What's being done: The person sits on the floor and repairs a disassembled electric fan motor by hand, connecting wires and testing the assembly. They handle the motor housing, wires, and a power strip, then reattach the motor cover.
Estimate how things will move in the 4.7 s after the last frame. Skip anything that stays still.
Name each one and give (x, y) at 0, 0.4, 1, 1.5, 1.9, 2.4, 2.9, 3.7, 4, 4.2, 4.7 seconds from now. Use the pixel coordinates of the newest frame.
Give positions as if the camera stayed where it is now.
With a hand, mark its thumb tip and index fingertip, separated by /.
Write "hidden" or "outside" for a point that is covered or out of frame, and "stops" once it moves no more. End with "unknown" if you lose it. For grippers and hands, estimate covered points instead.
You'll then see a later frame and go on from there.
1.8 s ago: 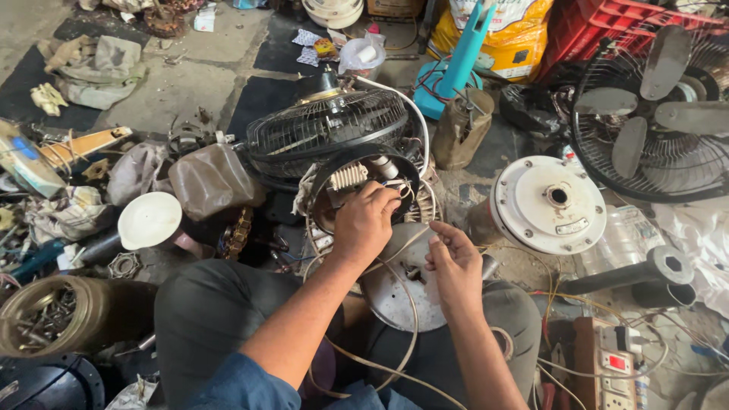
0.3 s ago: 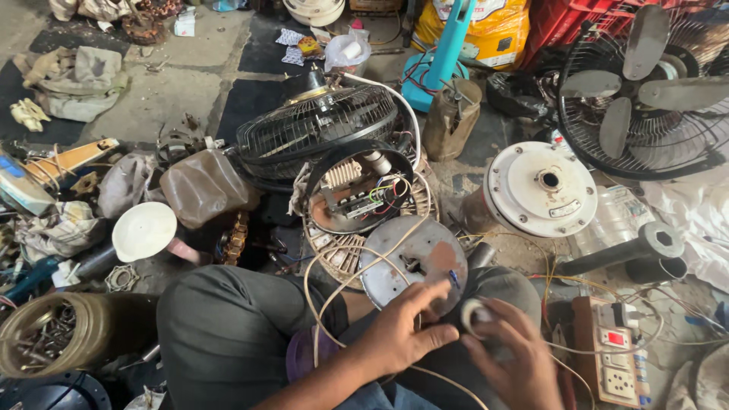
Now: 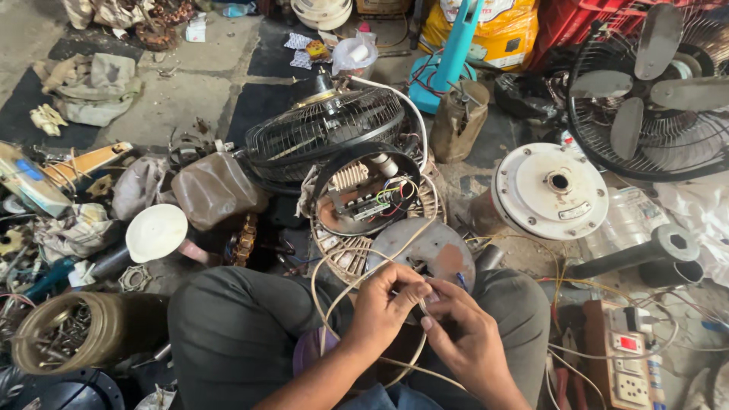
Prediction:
roll of tape: (421, 303) (414, 303) (350, 273) (428, 296) (496, 316) stops
left hand: (428, 291)/(423, 286) (402, 276)/(396, 283) (362, 253)/(359, 260) (175, 143)/(165, 150) (395, 289)/(405, 242) (386, 295)/(398, 242) (392, 208)/(396, 187) (394, 199)/(394, 190) (359, 223)/(373, 202) (380, 221)/(379, 209) (385, 211)/(393, 198)
right hand: (428, 324)/(431, 314) (423, 322)/(423, 324) (368, 275)/(369, 238) (391, 342)/(399, 333) (410, 315)/(412, 292) (407, 286)/(404, 290) (408, 206)/(400, 205) (407, 200)/(400, 205) (388, 202)/(386, 208) (384, 217)/(386, 214) (406, 208)/(414, 196)

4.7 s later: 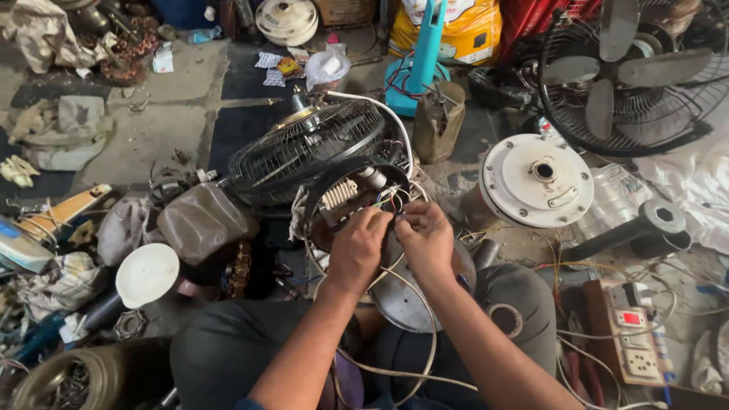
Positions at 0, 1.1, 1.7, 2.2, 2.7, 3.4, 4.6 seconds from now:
beige power cord: (416, 359) (416, 359) (416, 359) (416, 359) (416, 359) (346, 354) (376, 405)
left hand: (382, 228)/(389, 214) (368, 224)/(371, 212) (367, 228)/(375, 192) (369, 224)/(371, 205) (367, 219)/(367, 214) (309, 309)/(311, 293) (360, 314)/(363, 290)
right hand: (402, 221)/(409, 208) (385, 213)/(388, 194) (388, 208)/(384, 196) (392, 212)/(384, 193) (392, 207)/(398, 184) (453, 252)/(463, 226) (466, 297)/(474, 288)

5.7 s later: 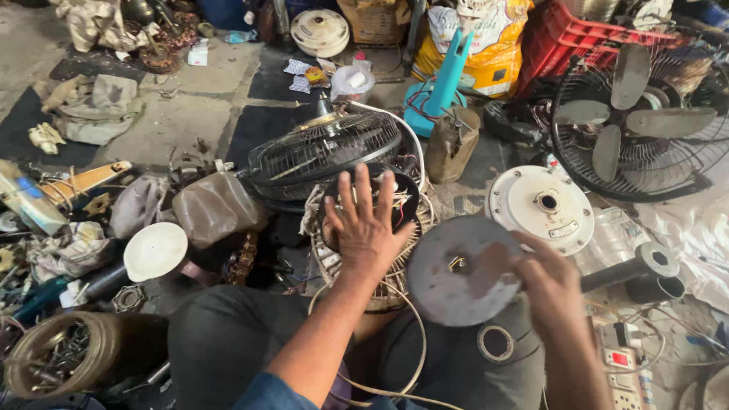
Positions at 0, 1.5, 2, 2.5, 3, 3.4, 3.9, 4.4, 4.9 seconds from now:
round metal cover plate: (465, 270) (418, 294) (418, 294) (418, 294) (418, 294) (418, 294) (421, 297) (422, 295) (430, 301)
left hand: (410, 223)/(387, 172) (384, 206)/(387, 171) (385, 210)/(387, 203) (387, 204)/(383, 200) (386, 205)/(379, 209) (362, 226)/(372, 205) (379, 288)/(393, 262) (392, 321)/(394, 289) (380, 293)/(369, 256)
right hand: (523, 263)/(517, 237) (410, 201)/(413, 181) (405, 190)/(407, 179) (403, 199)/(404, 176) (397, 192)/(402, 181) (452, 208)/(456, 181) (447, 265)/(452, 244) (453, 261)/(450, 253) (470, 265)/(455, 254)

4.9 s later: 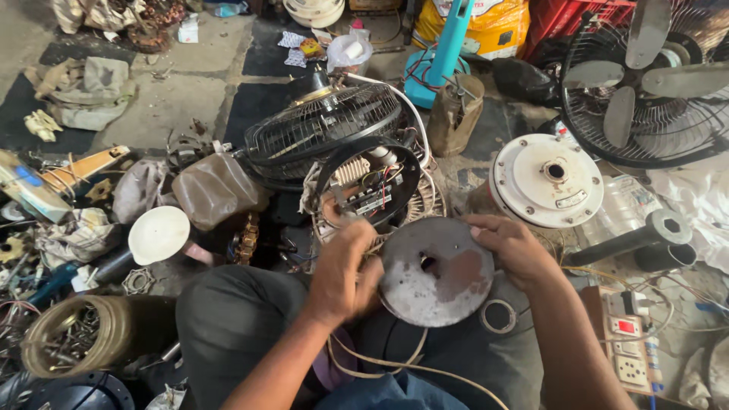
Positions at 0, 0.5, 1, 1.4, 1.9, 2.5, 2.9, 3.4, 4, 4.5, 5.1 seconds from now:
round metal cover plate: (434, 271) (384, 205) (382, 196) (385, 193) (375, 191) (363, 187) (400, 178) (397, 181) (371, 179) (363, 180) (363, 175)
black caged fan with open base: (331, 140) (331, 140) (331, 140) (331, 140) (331, 140) (331, 140) (331, 140) (331, 140) (320, 123) (309, 122) (297, 131)
left hand: (381, 264)/(369, 228) (341, 232)/(332, 233) (338, 207)/(324, 207) (342, 214)/(326, 205) (327, 205)/(319, 202) (318, 216)/(304, 202) (225, 216)/(211, 206) (245, 197)/(214, 160) (252, 173)/(259, 149) (256, 162)/(263, 141) (234, 174)/(238, 156)
right hand: (473, 233)/(459, 224) (447, 200)/(436, 199) (424, 192)/(430, 185) (413, 208)/(426, 202) (397, 222)/(417, 196) (395, 221)/(413, 190) (421, 214)/(441, 190) (420, 217)/(437, 194) (394, 214)/(412, 186) (391, 215)/(410, 187) (397, 213)/(416, 184)

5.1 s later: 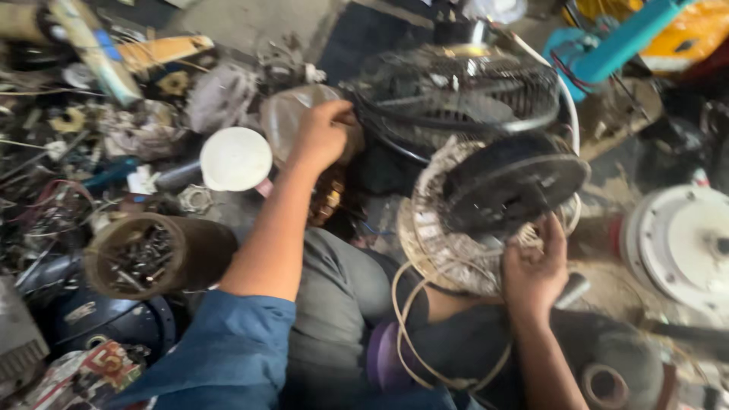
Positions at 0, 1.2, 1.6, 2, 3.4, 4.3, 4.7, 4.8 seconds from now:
round metal cover plate: (518, 194) (580, 229) (580, 229) (580, 229) (542, 259) (544, 228) stops
black caged fan with open base: (461, 112) (448, 120) stops
left hand: (340, 126)/(350, 106) (338, 164)/(336, 151) (351, 156)/(354, 149) (325, 152)/(331, 144) (491, 242)/(496, 229) (521, 197)/(522, 181) (509, 194)/(510, 182) (514, 197)/(517, 183)
right hand: (516, 239)/(554, 215) outside outside outside (515, 255)/(521, 252) (514, 220)/(514, 217) (509, 220)/(537, 216) (508, 223)/(537, 217)

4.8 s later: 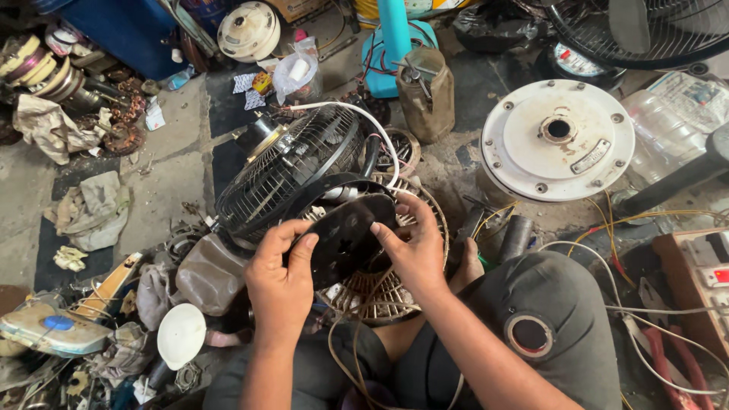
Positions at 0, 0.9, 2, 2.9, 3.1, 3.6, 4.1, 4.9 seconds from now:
round metal cover plate: (346, 239) (375, 246) (386, 230) (367, 220) (355, 222) (363, 219) (368, 221) (351, 215)
left hand: (312, 232)/(305, 222) (340, 309)/(339, 288) (348, 267)/(325, 245) (320, 259)/(298, 235) (316, 261)/(286, 244) (328, 271)/(301, 251) (336, 272)/(304, 254) (322, 269)/(313, 275)
right hand: (375, 227)/(397, 204) (400, 225)/(406, 201) (412, 211)/(419, 193) (395, 212)/(400, 210) (378, 208)/(387, 209) (390, 202)/(402, 209) (402, 236)/(408, 236) (642, 372)/(635, 365)

